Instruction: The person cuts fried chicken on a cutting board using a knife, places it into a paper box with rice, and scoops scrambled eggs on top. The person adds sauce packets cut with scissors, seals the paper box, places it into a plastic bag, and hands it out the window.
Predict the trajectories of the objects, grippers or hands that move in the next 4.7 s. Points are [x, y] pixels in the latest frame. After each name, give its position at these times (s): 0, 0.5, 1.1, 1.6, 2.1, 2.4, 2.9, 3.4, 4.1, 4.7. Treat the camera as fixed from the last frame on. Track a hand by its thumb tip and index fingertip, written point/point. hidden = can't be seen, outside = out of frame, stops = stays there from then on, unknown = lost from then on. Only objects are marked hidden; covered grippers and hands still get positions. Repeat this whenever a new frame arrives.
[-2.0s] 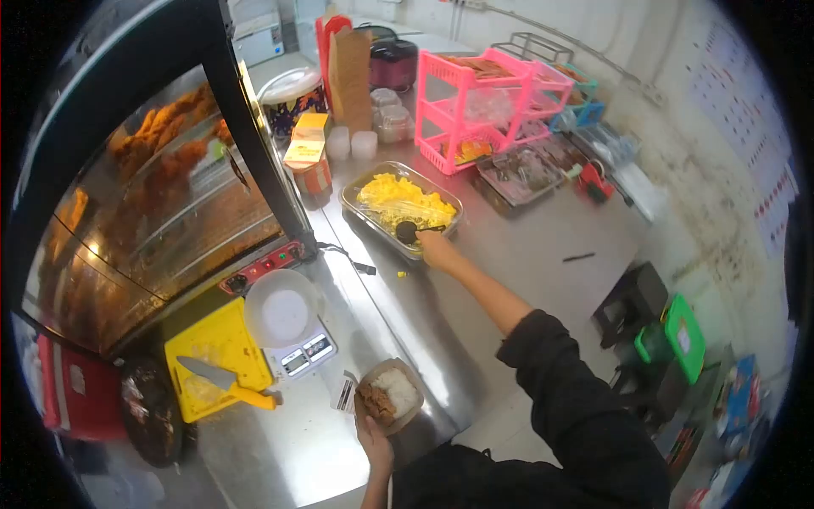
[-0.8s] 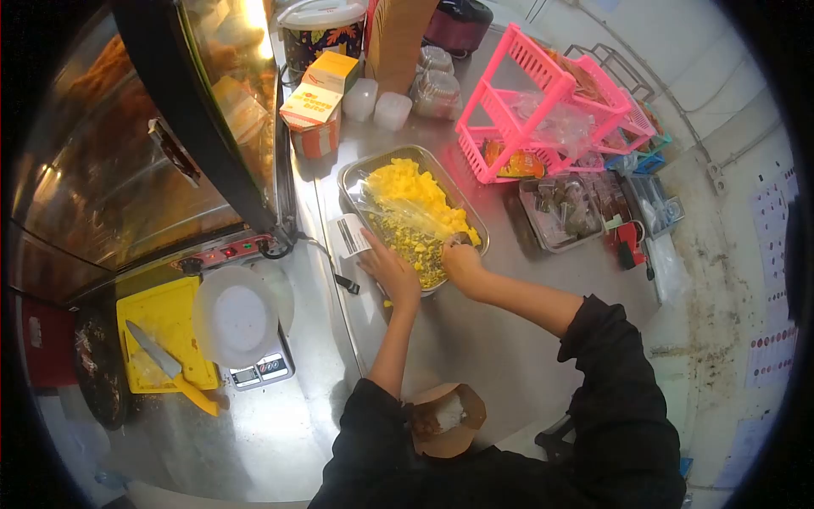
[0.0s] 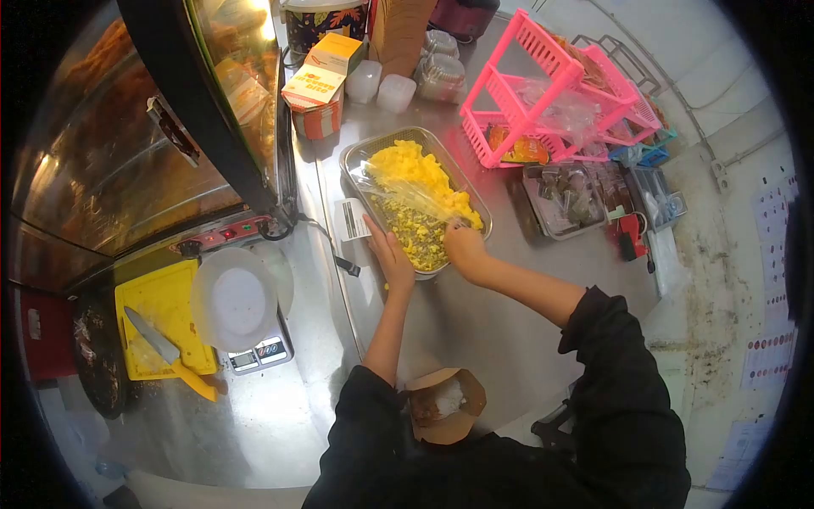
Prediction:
black serving scoop: [454, 224] [417, 249] [468, 391] [471, 413] [463, 366] [418, 224] [421, 235] [440, 233] [471, 335] [444, 281]
white printed order label: [354, 219] [319, 312] [282, 451] [286, 470] [271, 456] [262, 425] [255, 402] [254, 435] [296, 448] [410, 422]
right hand: [452, 240]/[452, 224] [425, 250]/[430, 248] [495, 393]/[483, 392] [488, 444]/[489, 418] [495, 403]/[489, 374] [424, 243]/[428, 222] [431, 251]/[426, 233] [456, 247]/[445, 241] [492, 379]/[495, 348] [125, 373]/[116, 334]

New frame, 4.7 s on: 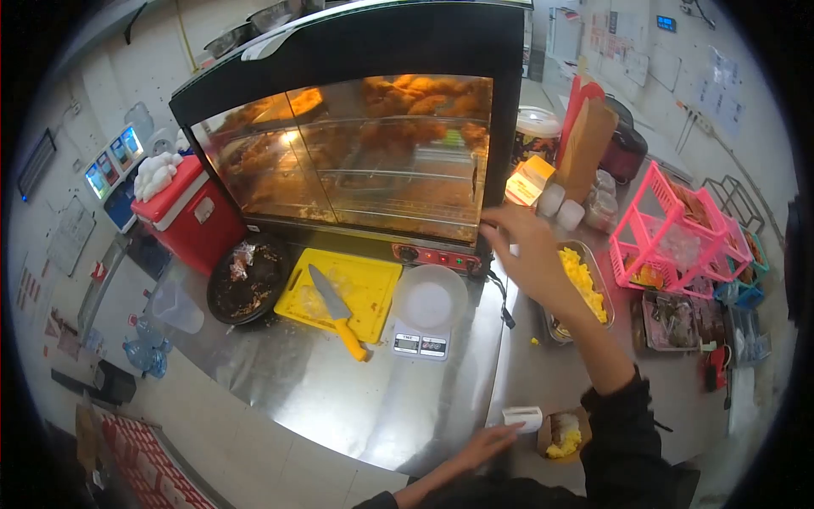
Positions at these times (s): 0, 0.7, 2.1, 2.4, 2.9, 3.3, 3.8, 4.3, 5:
brown paper food box: [562, 435] [568, 432] [639, 411] [647, 409] stops
black serving scoop: [575, 338] [566, 313] stops
white printed order label: [521, 419] hidden hidden hidden hidden [635, 437] stops
strip of brown sauce packets: hidden hidden hidden hidden [682, 280] [712, 321] [717, 397] [745, 408] [726, 399]
left hand: [512, 444]/[524, 426] [542, 451]/[544, 438] [639, 450]/[641, 437] [634, 457]/[637, 447] [643, 440]/[645, 433] [670, 427]/[676, 420] [719, 402]/[710, 398] [742, 415]/[741, 403] [719, 395]/[728, 392]
right hand: [485, 232]/[485, 220] [657, 408]/[657, 404] [663, 407]/[659, 407] [702, 316]/[699, 317] [685, 274]/[688, 271] [712, 325]/[715, 311] [717, 420]/[718, 400] [747, 409]/[748, 397] [741, 397]/[738, 398]

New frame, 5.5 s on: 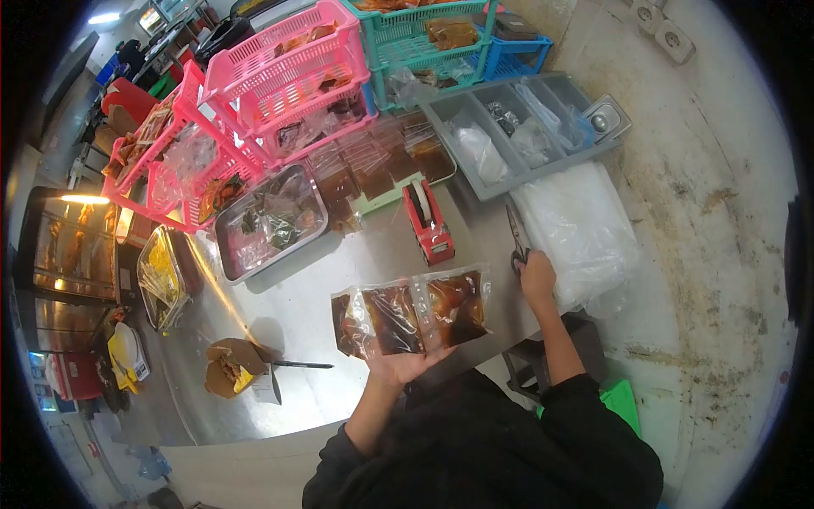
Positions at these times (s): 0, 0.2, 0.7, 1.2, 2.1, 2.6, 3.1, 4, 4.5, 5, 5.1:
strip of brown sauce packets: [410, 316] [384, 312] [287, 310] [278, 322] [318, 309] [296, 318] [301, 321] [321, 329] [335, 369] [384, 250] [384, 250]
single brown sauce packet: hidden hidden hidden hidden hidden hidden hidden [315, 338] [315, 338] [321, 348] [269, 375]
black-handled scissors: [516, 244] [512, 278] [396, 400] [343, 381] [337, 387] [341, 395] [333, 379] [328, 343] [449, 306] stops
left hand: [377, 309]/[411, 282] [322, 321]/[351, 284] [212, 354]/[247, 297] [199, 366]/[231, 307] [288, 366]/[288, 328] [233, 370]/[256, 333] [255, 369]/[263, 337] [285, 365]/[309, 340] [334, 382]/[329, 371] [323, 361]/[327, 347] [297, 396]/[302, 384]
right hand: [521, 262]/[531, 257] [526, 298]/[529, 296] [383, 453]/[390, 433] [316, 420]/[329, 413] [305, 431]/[322, 421] [312, 428]/[321, 425] [303, 420]/[318, 415] [314, 375]/[327, 390] [454, 323]/[461, 311] [376, 331]/[379, 316] [332, 351]/[339, 346]

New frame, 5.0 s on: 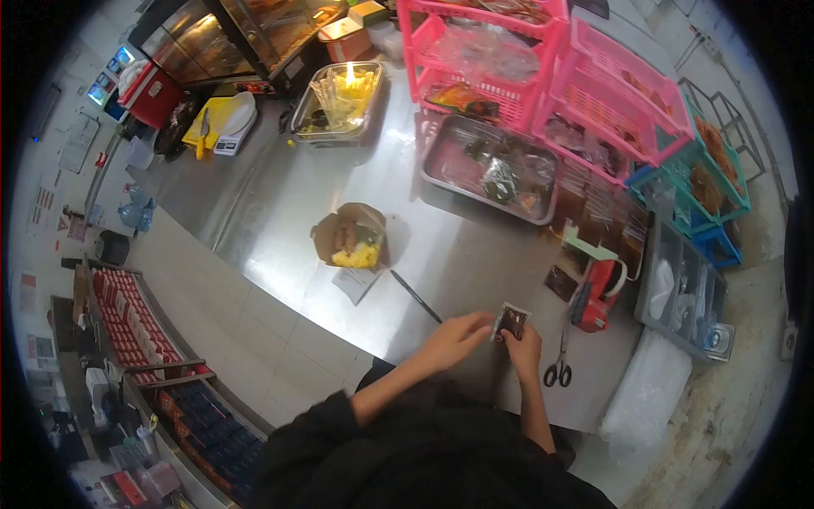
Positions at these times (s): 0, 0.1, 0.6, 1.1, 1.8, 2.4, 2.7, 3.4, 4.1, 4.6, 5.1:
brown paper food box: [350, 238] [350, 238] [350, 238] [350, 238] [350, 238] [350, 238] [350, 238] [350, 238] [350, 238] [361, 249] [364, 264]
single brown sauce packet: [510, 322] [478, 312] [319, 220] [330, 224] [361, 236] stops
black pen: [416, 296] [416, 296] [416, 296] [416, 296] [410, 341] [338, 302] [337, 293] [328, 292] [377, 279] [309, 248] [309, 248]
left hand: [489, 329]/[493, 319] [420, 330]/[429, 322] [261, 252]/[268, 248] [286, 252]/[295, 244] [319, 288]/[325, 280] [343, 289]/[344, 271] [340, 288]/[341, 272] [337, 288]/[340, 272] [327, 288]/[331, 270] [351, 287]/[329, 250] [341, 311]/[322, 283]
right hand: [506, 332]/[516, 323] [480, 321]/[485, 320] [367, 228]/[377, 218] [351, 250]/[354, 248] [404, 325]/[410, 327] [357, 277]/[355, 288] [354, 274]/[353, 285] [359, 281]/[357, 291] [424, 305]/[434, 311] [375, 264]/[376, 281] [412, 261]/[408, 231]

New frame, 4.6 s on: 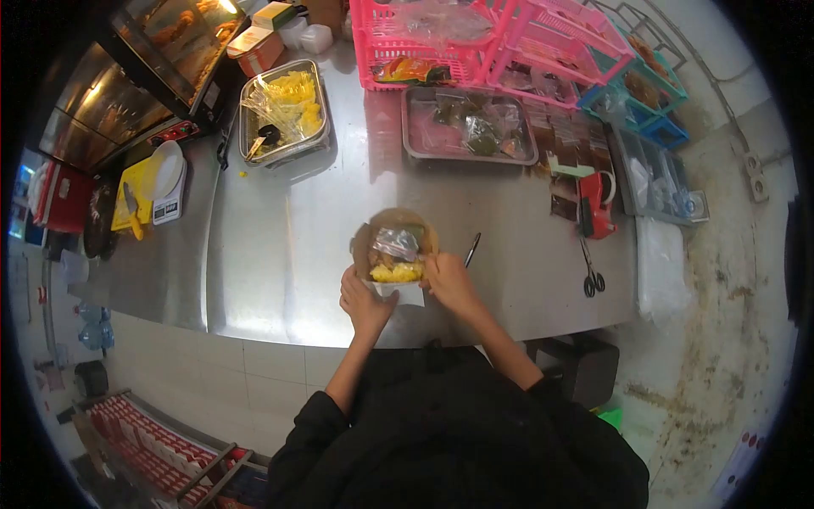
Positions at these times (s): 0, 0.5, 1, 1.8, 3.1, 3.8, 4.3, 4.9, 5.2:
brown paper food box: [394, 249] [401, 263] [398, 272] stops
left hand: [393, 293]/[355, 267] [398, 321]/[370, 303] [415, 314]/[394, 279] [407, 313]/[391, 287] [398, 301]/[382, 267] [402, 303]/[384, 303] [355, 363]/[340, 360] [382, 326]/[369, 306] [331, 350]/[331, 344]
right hand: [425, 256]/[427, 274] [461, 238]/[446, 210] [438, 306]/[417, 279] [431, 313]/[420, 302] [416, 275]/[394, 278] [398, 276]/[395, 273] [399, 276]/[393, 272] [399, 274]/[393, 271] [398, 269]/[392, 267]

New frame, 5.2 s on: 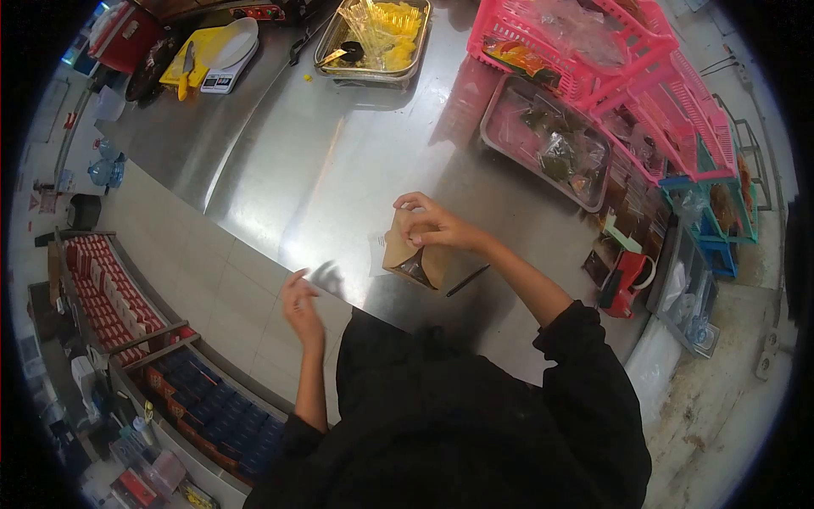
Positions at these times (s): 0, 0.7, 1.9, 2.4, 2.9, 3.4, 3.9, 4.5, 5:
left hand: [310, 289]/[313, 283] [421, 272]/[413, 259] [397, 253]/[400, 258] [395, 254]/[399, 259] [401, 251]/[400, 253] stops
right hand: [414, 245]/[409, 239] [426, 234]/[412, 230] [420, 250]/[407, 243] [418, 248]/[409, 241] [419, 250]/[404, 242] [410, 242]/[394, 221] [411, 246]/[392, 221] [405, 248]/[387, 230] [402, 240]/[387, 224]

